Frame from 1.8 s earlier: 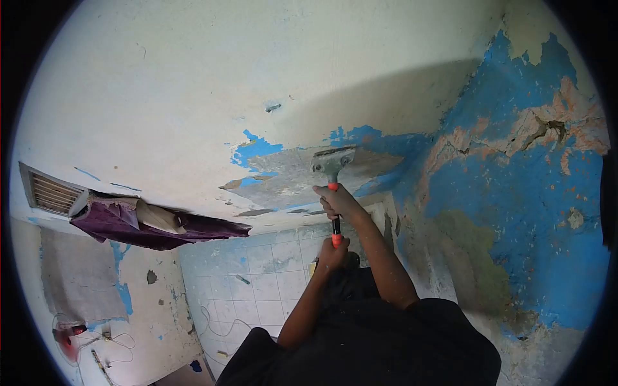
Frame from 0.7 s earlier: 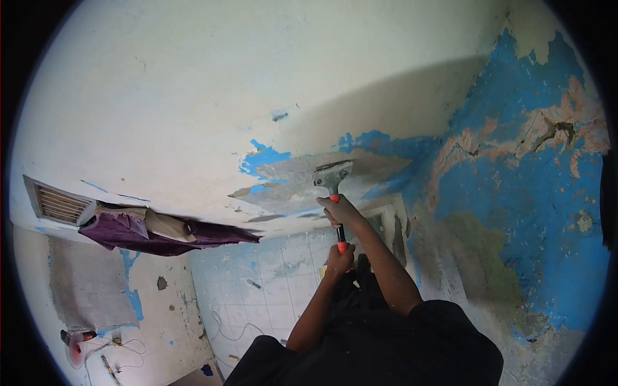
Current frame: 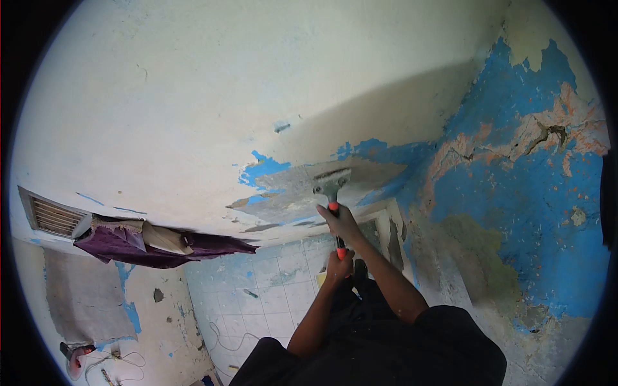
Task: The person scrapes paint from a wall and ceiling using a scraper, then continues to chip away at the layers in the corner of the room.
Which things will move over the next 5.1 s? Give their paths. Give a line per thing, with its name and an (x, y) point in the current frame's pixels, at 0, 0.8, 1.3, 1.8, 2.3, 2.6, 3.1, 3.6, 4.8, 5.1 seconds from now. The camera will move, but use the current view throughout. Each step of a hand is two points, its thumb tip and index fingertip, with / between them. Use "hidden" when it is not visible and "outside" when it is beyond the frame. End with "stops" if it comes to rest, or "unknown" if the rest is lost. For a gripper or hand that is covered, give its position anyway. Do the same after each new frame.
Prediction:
metal paint scraper with orange and black handle: (333, 206) (334, 203) (335, 205) (335, 202) (329, 205) (327, 207) (327, 204) (322, 206) (314, 201) (302, 203)
left hand: (351, 252)/(350, 261) (354, 243)/(351, 244) (359, 245)/(355, 245) (357, 247)/(354, 245) (355, 247)/(352, 243) (351, 253)/(348, 252) (349, 251)/(346, 256) (341, 251)/(339, 257) (332, 253)/(332, 259) (324, 250)/(326, 251)
right hand: (321, 208)/(328, 219) (333, 207)/(330, 219) (333, 206)/(329, 218) (333, 204)/(332, 221) (327, 208)/(326, 222) (324, 210)/(321, 224) (321, 206)/(320, 221) (315, 208)/(314, 223) (304, 206)/(306, 224) (291, 207)/(296, 223)

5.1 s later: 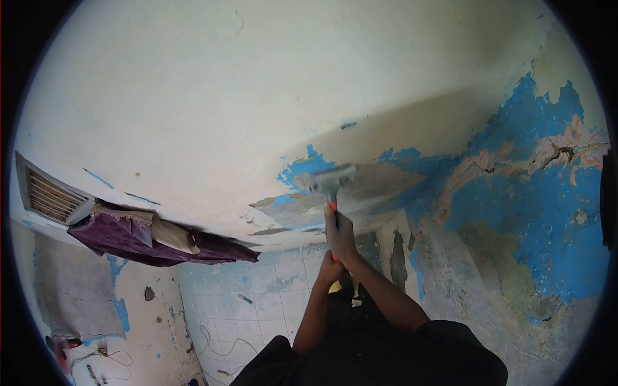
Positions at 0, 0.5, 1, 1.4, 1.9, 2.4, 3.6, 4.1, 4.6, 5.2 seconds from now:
left hand: (348, 255)/(348, 255) (346, 257)/(345, 261) (330, 268)/(338, 268) (319, 258)/(332, 266) (323, 263)/(336, 272) (320, 263)/(333, 275) (324, 261)/(337, 271) (320, 259)/(332, 273) stops
right hand: (328, 208)/(328, 225) (325, 209)/(325, 226) (324, 215)/(322, 233) (318, 210)/(316, 228) (320, 214)/(320, 233) (319, 214)/(320, 233) (325, 212)/(325, 232) (318, 213)/(320, 231) (316, 214)/(319, 231) (312, 213)/(317, 232)

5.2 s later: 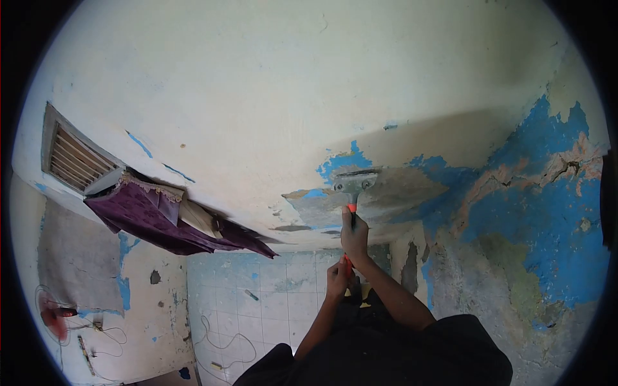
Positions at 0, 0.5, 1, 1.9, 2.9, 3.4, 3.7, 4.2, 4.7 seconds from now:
metal paint scraper with orange and black handle: (352, 207) (351, 202) (348, 202) (353, 204) (346, 205) (352, 188) (346, 203) (354, 205) (361, 202)
left hand: (341, 257)/(351, 272) (342, 252)/(353, 267) (339, 254)/(351, 266) (336, 254)/(348, 264) (325, 253)/(337, 268) (324, 239)/(333, 253) (328, 251)/(339, 264) (333, 252)/(341, 268) (341, 247)/(345, 263)
right hand: (345, 207)/(346, 226) (343, 202)/(344, 221) (339, 203)/(342, 222) (345, 205)/(343, 226) (339, 202)/(338, 225) (342, 191)/(338, 217) (341, 201)/(338, 224) (346, 203)/(345, 226) (351, 201)/(350, 220)

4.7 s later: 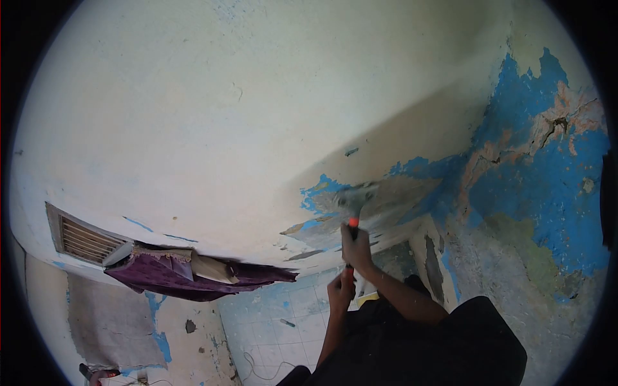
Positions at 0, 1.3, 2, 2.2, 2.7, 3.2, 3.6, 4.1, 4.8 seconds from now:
metal paint scraper with orange and black handle: (353, 222) (351, 224) (349, 225) (348, 226) (351, 223) (373, 211) (383, 206) (397, 201) (384, 217)
left hand: (345, 269)/(354, 282) (338, 276)/(342, 288) (336, 280)/(342, 278) (331, 284)/(328, 271) (330, 286)/(327, 270) (347, 281)/(343, 263) (352, 276)/(349, 258) (369, 267)/(366, 254) (391, 266)/(388, 275)
right hand: (343, 225)/(347, 242) (338, 228)/(346, 244) (334, 226)/(345, 245) (332, 227)/(342, 246) (337, 221)/(346, 239) (356, 215)/(366, 233) (365, 209)/(374, 228) (382, 200)/(386, 220) (379, 215)/(382, 231)

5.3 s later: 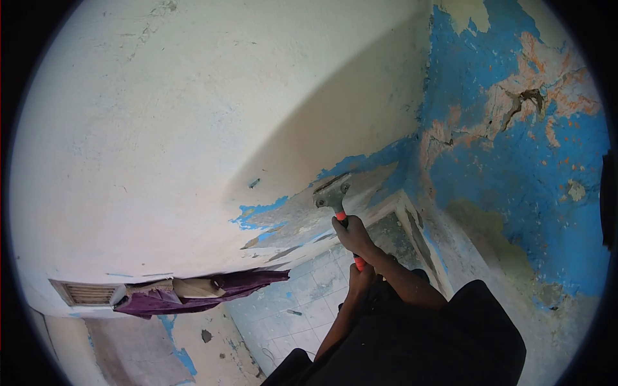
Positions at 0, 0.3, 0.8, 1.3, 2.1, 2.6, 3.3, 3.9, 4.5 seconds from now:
metal paint scraper with orange and black handle: (341, 215) (343, 215) (339, 211) (335, 212) (327, 219) (326, 223) (325, 226) (315, 227) (314, 228)
left hand: (370, 260)/(372, 266) (375, 256)/(377, 261) (376, 253)/(377, 256) (375, 253)/(376, 254) (370, 257)/(371, 259) (368, 259)/(369, 255) (368, 261)/(368, 258) (359, 265)/(361, 266) (353, 271)/(352, 279)
right hand: (334, 219)/(341, 233) (336, 220)/(343, 230) (334, 217)/(341, 225) (330, 217)/(337, 224) (321, 225)/(331, 233) (319, 229)/(330, 236) (315, 231)/(326, 239) (309, 235)/(318, 242) (304, 235)/(314, 244)

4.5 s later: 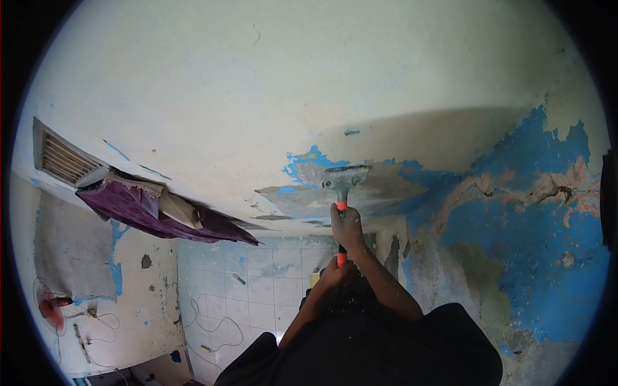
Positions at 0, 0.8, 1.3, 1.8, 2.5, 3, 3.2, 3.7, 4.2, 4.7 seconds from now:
metal paint scraper with orange and black handle: (342, 206) (336, 204) (334, 206) (325, 210) (320, 205) (317, 206) (315, 207) (313, 208) (316, 209) (328, 209)
left hand: (354, 262)/(349, 269) (346, 262)/(340, 267) (340, 264)/(336, 269) (337, 257)/(335, 260) (333, 261)/(329, 268) (330, 262)/(326, 269) (328, 262)/(324, 268) (326, 262)/(320, 268) (329, 258)/(325, 264) (332, 262)/(330, 267)
right hand: (332, 207)/(335, 220) (323, 205)/(326, 220) (321, 206)/(324, 222) (312, 210)/(316, 222) (305, 203)/(311, 221) (301, 204)/(307, 222) (302, 205)/(307, 222) (299, 204)/(305, 222) (301, 203)/(307, 219) (316, 205)/(317, 221)

